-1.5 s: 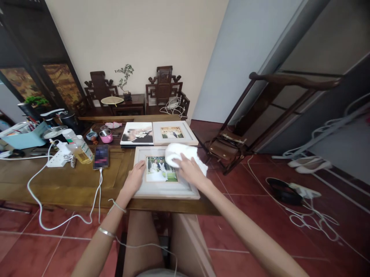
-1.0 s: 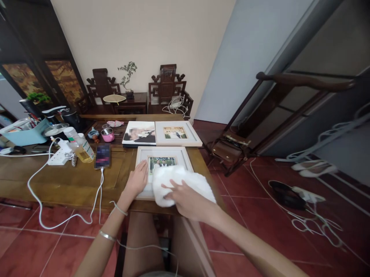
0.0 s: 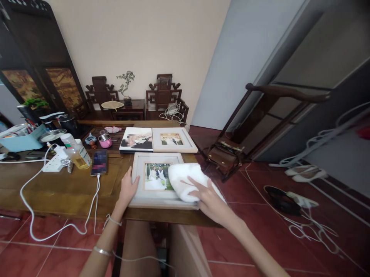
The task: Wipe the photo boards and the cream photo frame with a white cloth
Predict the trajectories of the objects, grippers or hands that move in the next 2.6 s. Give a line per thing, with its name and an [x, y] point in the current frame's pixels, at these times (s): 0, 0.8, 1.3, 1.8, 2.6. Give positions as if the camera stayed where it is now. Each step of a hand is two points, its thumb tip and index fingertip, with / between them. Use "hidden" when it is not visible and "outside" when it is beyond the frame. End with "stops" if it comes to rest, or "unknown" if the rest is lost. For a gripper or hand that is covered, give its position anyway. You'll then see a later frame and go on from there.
white cloth: [191, 182] [181, 196] [180, 204] [180, 204] [185, 203]
cream photo frame with garden wedding photo: [159, 178] [114, 167] [163, 130] [174, 135] [172, 134]
left hand: [137, 175]/[132, 166] [90, 177]/[80, 170] [143, 130]/[141, 132] unknown
right hand: [205, 205]/[184, 200] [183, 217]/[175, 219] [184, 135]/[184, 135] [190, 137]/[193, 140] [198, 191]/[199, 190]

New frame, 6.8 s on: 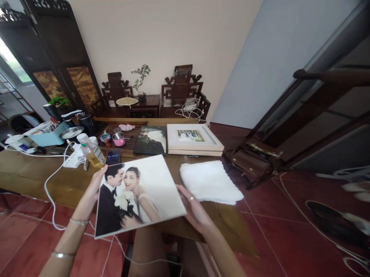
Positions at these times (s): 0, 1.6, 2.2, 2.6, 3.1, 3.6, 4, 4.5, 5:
white cloth: [210, 182] [213, 171] [260, 167] [204, 181] [203, 171] [203, 182] [200, 167] [208, 201] [200, 174]
white photo board with couple portrait: [139, 194] hidden [172, 187] [178, 188] [178, 186] [177, 186] [177, 185] [176, 184] [177, 181]
right hand: [179, 187]/[171, 184] [210, 179]/[208, 179] [251, 177]/[260, 169] [210, 194]/[191, 187] [203, 186]/[188, 177] [204, 198]/[191, 192] [195, 180]/[185, 172] [211, 227]/[194, 219] [197, 189]/[186, 182]

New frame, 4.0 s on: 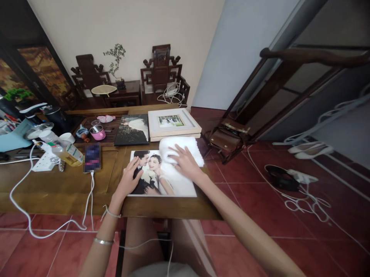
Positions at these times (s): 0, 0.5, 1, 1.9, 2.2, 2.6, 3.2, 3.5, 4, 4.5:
white cloth: [180, 152] [188, 183] [180, 158] [182, 171] [182, 177] [175, 153] [175, 156] [172, 164] [174, 152] [172, 175]
right hand: [177, 164]/[168, 159] [192, 204]/[178, 201] [179, 173]/[169, 168] [183, 191]/[170, 186] [186, 199]/[171, 195] [173, 166]/[164, 161] [172, 169]/[163, 163] [169, 181]/[159, 174] [171, 162]/[163, 157] [176, 193]/[162, 189]

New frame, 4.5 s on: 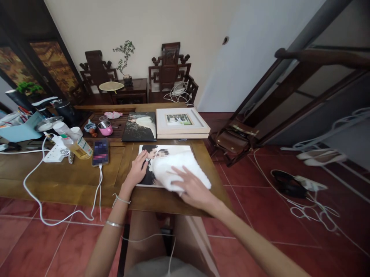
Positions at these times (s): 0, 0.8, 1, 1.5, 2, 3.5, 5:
white cloth: [180, 172] [190, 168] [187, 149] [192, 188] [180, 151] [168, 158] [194, 168]
right hand: [182, 190]/[169, 186] [193, 187]/[181, 184] [182, 157]/[176, 153] [197, 210]/[182, 207] [174, 162]/[167, 157] [162, 173]/[153, 166] [192, 185]/[187, 184]

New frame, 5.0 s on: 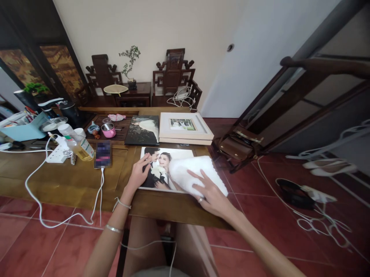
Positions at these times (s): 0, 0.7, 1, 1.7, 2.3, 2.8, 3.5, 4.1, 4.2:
white cloth: [197, 175] [190, 175] [188, 153] [188, 159] [190, 178] [190, 164] [191, 162] [186, 153] [186, 153]
right hand: [195, 191]/[190, 191] [190, 195]/[182, 193] [181, 161]/[177, 158] [183, 166]/[178, 163] [189, 196]/[185, 195] [185, 178]/[179, 175] [185, 176]/[178, 172] [180, 162]/[175, 159] [179, 159]/[175, 156]

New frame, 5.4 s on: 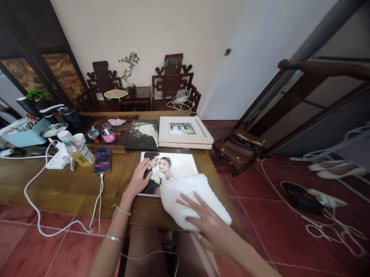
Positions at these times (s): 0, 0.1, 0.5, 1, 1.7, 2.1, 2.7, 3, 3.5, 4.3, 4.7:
white cloth: [194, 200] [194, 200] [178, 159] [184, 174] [188, 190] [168, 172] [182, 165] [151, 152] [198, 171] [193, 167] [195, 178]
left hand: [152, 171]/[152, 160] [152, 172]/[152, 160] [151, 171]/[152, 159] [149, 169]/[152, 160] [148, 168]/[152, 160] [144, 165]/[147, 156] [152, 171]/[155, 162] stops
right hand: [194, 223]/[184, 220] [197, 224]/[190, 223] [170, 170]/[165, 165] [180, 188]/[172, 184] [189, 211]/[178, 208] [165, 191]/[155, 185] [172, 169]/[167, 166] [144, 156]/[143, 158] [194, 182]/[189, 180] [188, 180]/[183, 177] [193, 194]/[188, 192]

